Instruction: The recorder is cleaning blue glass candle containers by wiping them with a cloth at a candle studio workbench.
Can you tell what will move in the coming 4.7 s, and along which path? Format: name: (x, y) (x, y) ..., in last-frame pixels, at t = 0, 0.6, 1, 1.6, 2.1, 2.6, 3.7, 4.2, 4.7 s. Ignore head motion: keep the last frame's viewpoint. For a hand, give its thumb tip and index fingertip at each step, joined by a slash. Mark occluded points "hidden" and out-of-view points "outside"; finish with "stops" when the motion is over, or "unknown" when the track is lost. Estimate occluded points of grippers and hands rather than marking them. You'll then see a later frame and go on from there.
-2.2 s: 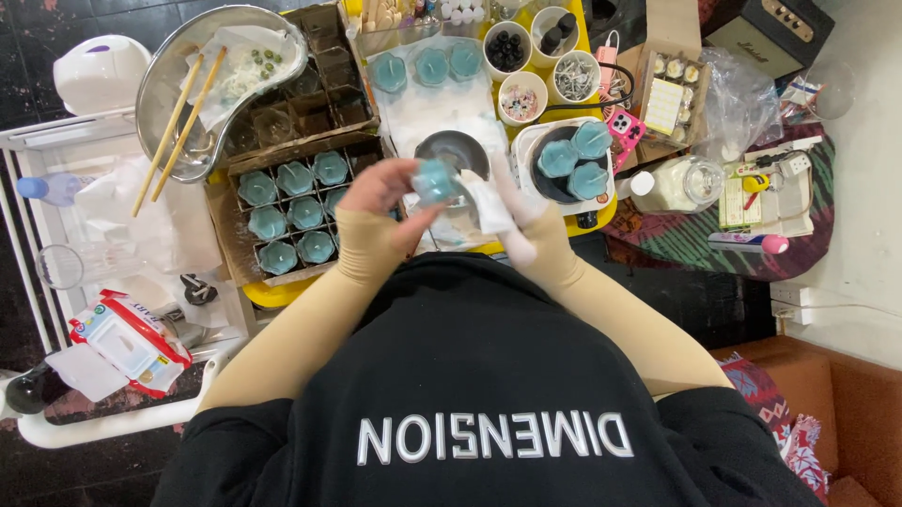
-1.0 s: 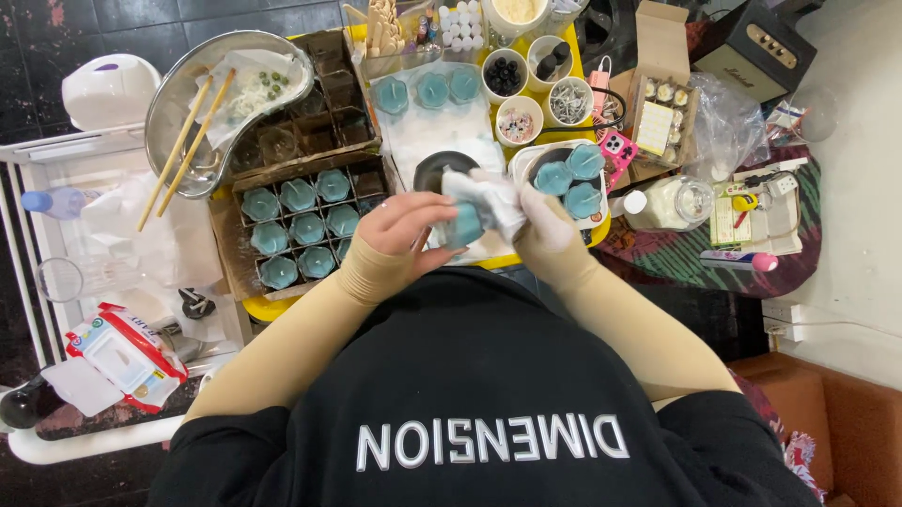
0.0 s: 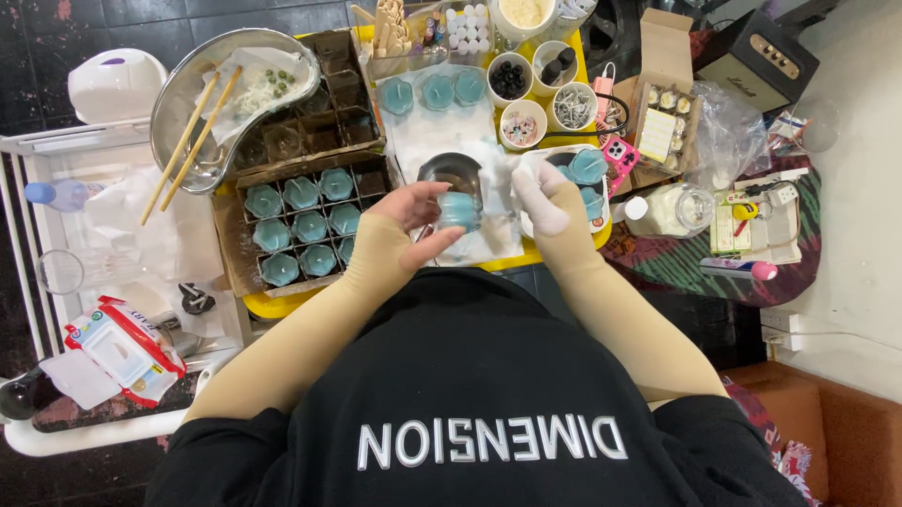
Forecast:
blue glass candle container: (457, 213) (448, 226) (439, 220) (446, 227) (456, 198) (443, 170) (390, 128) stops
white wiping cloth: (516, 183) (471, 226) (519, 169) (467, 225) (477, 199) (488, 208) (500, 224) (486, 225) (482, 237)
left hand: (457, 235)/(446, 186) (441, 211)/(465, 210) (415, 201)/(455, 207) (434, 209)/(455, 206) (452, 205)/(456, 188) (449, 191)/(430, 155) (359, 176)/(330, 153) (344, 207)/(307, 182) (347, 190)/(303, 173)
right hand: (519, 176)/(506, 185) (486, 248)/(468, 237) (553, 180)/(537, 168) (486, 223)/(469, 210) (481, 227)/(485, 175) (500, 201)/(489, 176) (520, 226)/(492, 186) (490, 239)/(487, 220) (488, 243)/(479, 221)

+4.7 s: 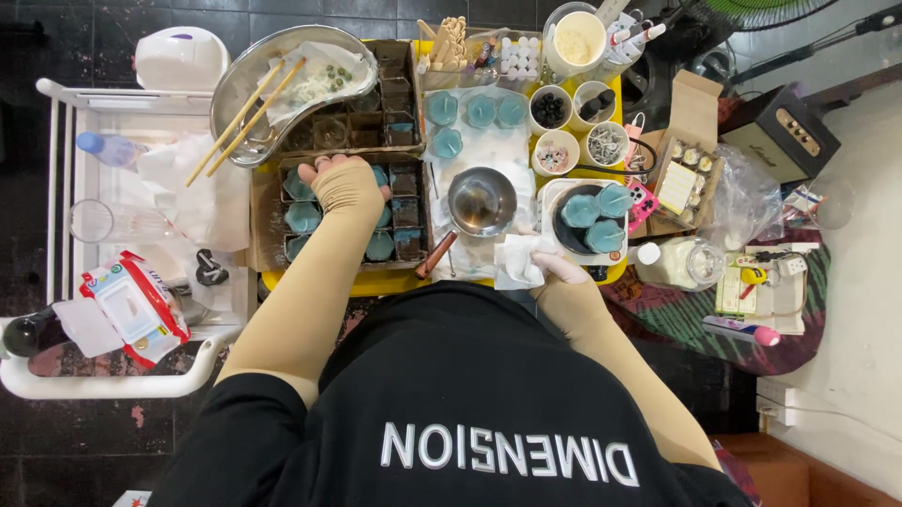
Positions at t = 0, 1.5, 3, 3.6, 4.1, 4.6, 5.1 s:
blue glass candle container: (376, 177) (472, 211) (464, 205) (464, 206) (465, 210) (468, 209) (486, 223)
white wiping cloth: (519, 262) (501, 277) (515, 247) (509, 253) (527, 251) (533, 254) (521, 275)
left hand: (390, 195)/(351, 171) (451, 210)/(477, 209) (465, 221)/(453, 193) (461, 220)/(452, 196) (459, 209)/(451, 199) (464, 206)/(456, 202) (479, 243)/(470, 209)
right hand: (524, 269)/(519, 247) (507, 266)/(490, 217) (493, 259)/(493, 196) (519, 251)/(524, 184) (519, 270)/(514, 217) (535, 278)/(520, 233) (529, 270)/(518, 214)

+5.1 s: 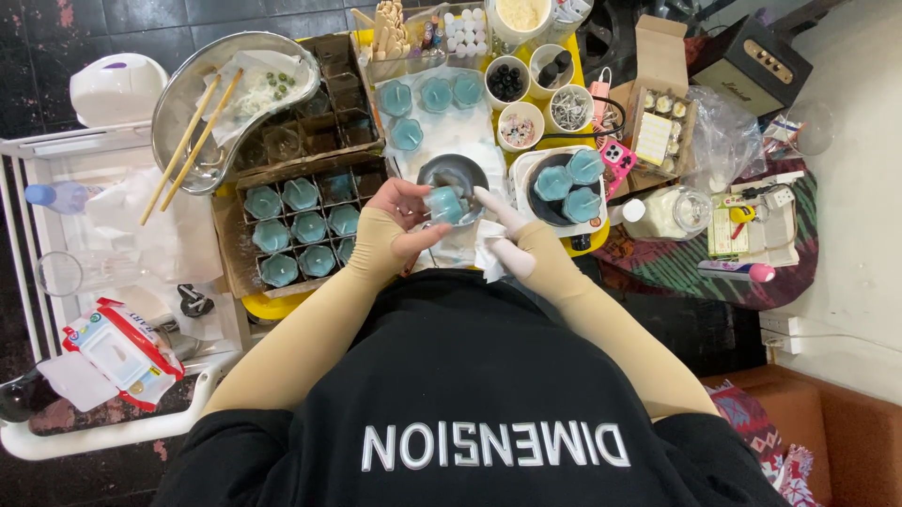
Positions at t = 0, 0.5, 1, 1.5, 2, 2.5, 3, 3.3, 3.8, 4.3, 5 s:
blue glass candle container: (445, 206) (457, 221) (457, 219) (458, 216) (459, 213) (450, 208) (432, 191) (432, 189) (447, 205) (451, 215) (454, 206)
white wiping cloth: (489, 252) (499, 257) (500, 261) (497, 258) (486, 258) (521, 254) (498, 227) (502, 230) (512, 253) (507, 258) (520, 253)
left hand: (442, 227)/(427, 194) (453, 245)/(443, 213) (445, 244)/(448, 220) (446, 245)/(448, 215) (461, 241)/(443, 204) (454, 230)/(436, 197) (431, 200)/(417, 184) (433, 199)/(419, 184) (441, 226)/(430, 192) (445, 238)/(443, 203) (443, 236)/(454, 204)
right hand: (496, 245)/(476, 190) (504, 247)/(471, 198) (504, 245)/(470, 213) (501, 249)/(471, 210) (493, 247)/(475, 197) (526, 232)/(494, 199) (487, 253)/(475, 195) (503, 255)/(479, 207) (517, 250)/(486, 206) (508, 240)/(468, 211) (510, 224)/(467, 207)

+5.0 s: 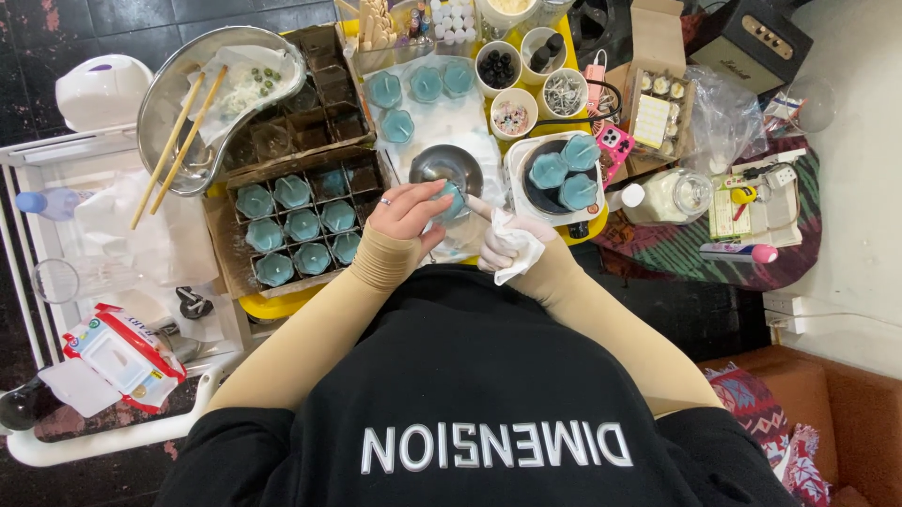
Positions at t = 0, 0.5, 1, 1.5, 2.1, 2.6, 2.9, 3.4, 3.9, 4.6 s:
blue glass candle container: (448, 201) (435, 187) (433, 186) (435, 196) (449, 208) (459, 199) (464, 196) (463, 184) (443, 189) (441, 205)
white wiping cloth: (516, 248) (508, 249) (495, 227) (511, 255) (495, 260) (498, 250) (507, 253) (516, 253) (503, 246) (500, 224)
left hand: (438, 232)/(448, 199) (436, 215)/(432, 178) (437, 204)/(424, 173) (427, 208)/(426, 181) (429, 212)/(450, 186) (447, 208)/(454, 177) (456, 210)/(459, 178) (464, 213)/(452, 176) (441, 197)/(432, 173) (422, 210)/(437, 184)
right hand: (505, 218)/(462, 202) (507, 236)/(469, 200) (491, 256)/(472, 201) (513, 247)/(492, 199) (500, 252)/(481, 201) (500, 243)/(479, 202) (510, 237)/(482, 201) (513, 233)/(482, 195) (500, 243)/(487, 192) (504, 216)/(491, 179)

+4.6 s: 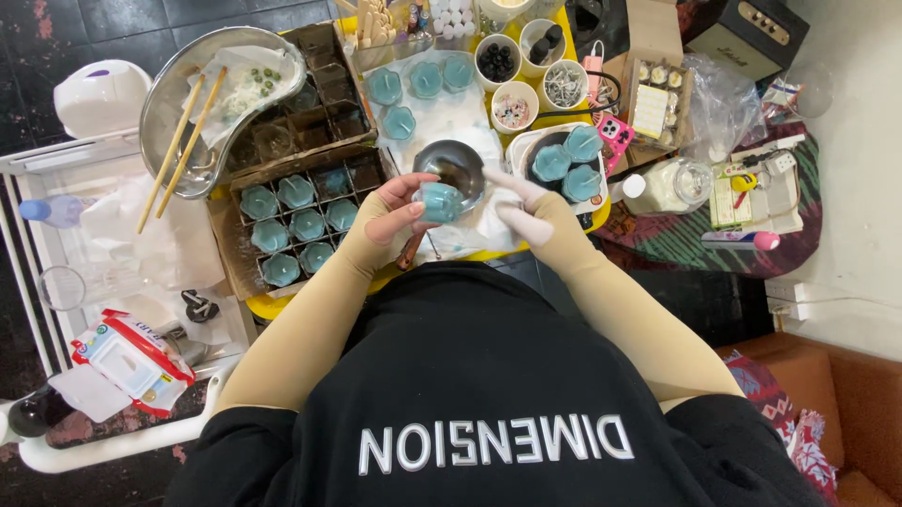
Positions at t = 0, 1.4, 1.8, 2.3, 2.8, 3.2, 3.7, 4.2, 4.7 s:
blue glass candle container: (438, 203) (435, 203) (448, 219) (446, 214) (459, 214) (449, 211) (445, 210) (470, 208) (468, 196)
white wiping cloth: (498, 220) (460, 179) (434, 196) (455, 186) (474, 174) (466, 186) (472, 200) (455, 193) (496, 188)
left hand: (419, 207)/(433, 181) (427, 218)/(421, 185) (437, 231)/(434, 202) (439, 227)/(440, 190) (455, 238)/(452, 196) (458, 245)/(448, 184) (455, 241)/(436, 182) (352, 195)/(420, 146) (436, 232)/(415, 165)
right hand: (502, 211)/(488, 174) (476, 202)/(463, 189) (450, 205)/(444, 197) (484, 203)/(472, 195) (488, 173)/(476, 166) (479, 213)/(474, 187) (461, 227)/(480, 209) (503, 196)/(466, 178) (488, 200)/(480, 174)

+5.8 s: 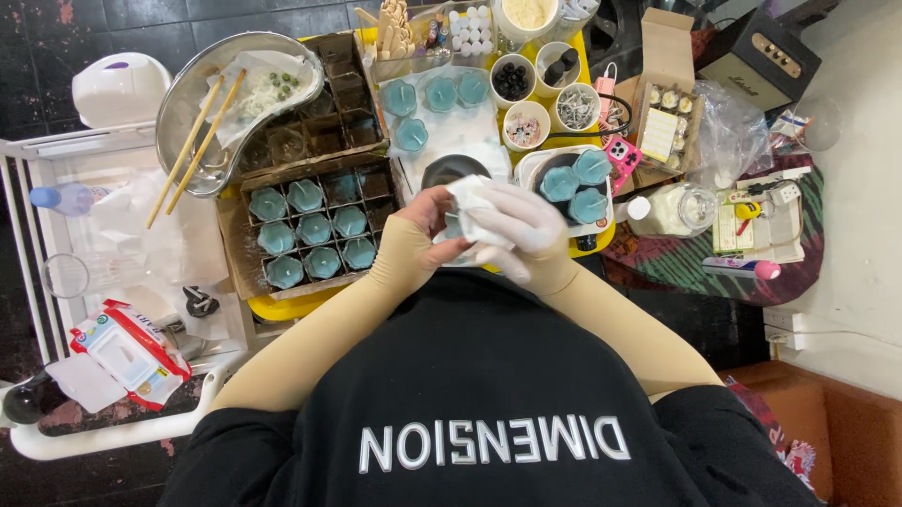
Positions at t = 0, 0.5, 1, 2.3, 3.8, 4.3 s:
blue glass candle container: (457, 224) (451, 220) (454, 210) (466, 223) (451, 195) (447, 199)
white wiping cloth: (475, 208) (477, 231) (494, 214) (487, 192) (479, 191) (518, 199)
left hand: (470, 244)/(464, 196) (443, 236)/(456, 201) (439, 220)/(457, 192) (451, 220)/(469, 218) (467, 215)/(444, 166) (419, 190)/(459, 195)
right hand: (473, 262)/(477, 211) (485, 252)/(479, 244) (513, 233)/(502, 209) (504, 188)/(485, 179) (488, 211)/(477, 184) (538, 213)/(528, 190)

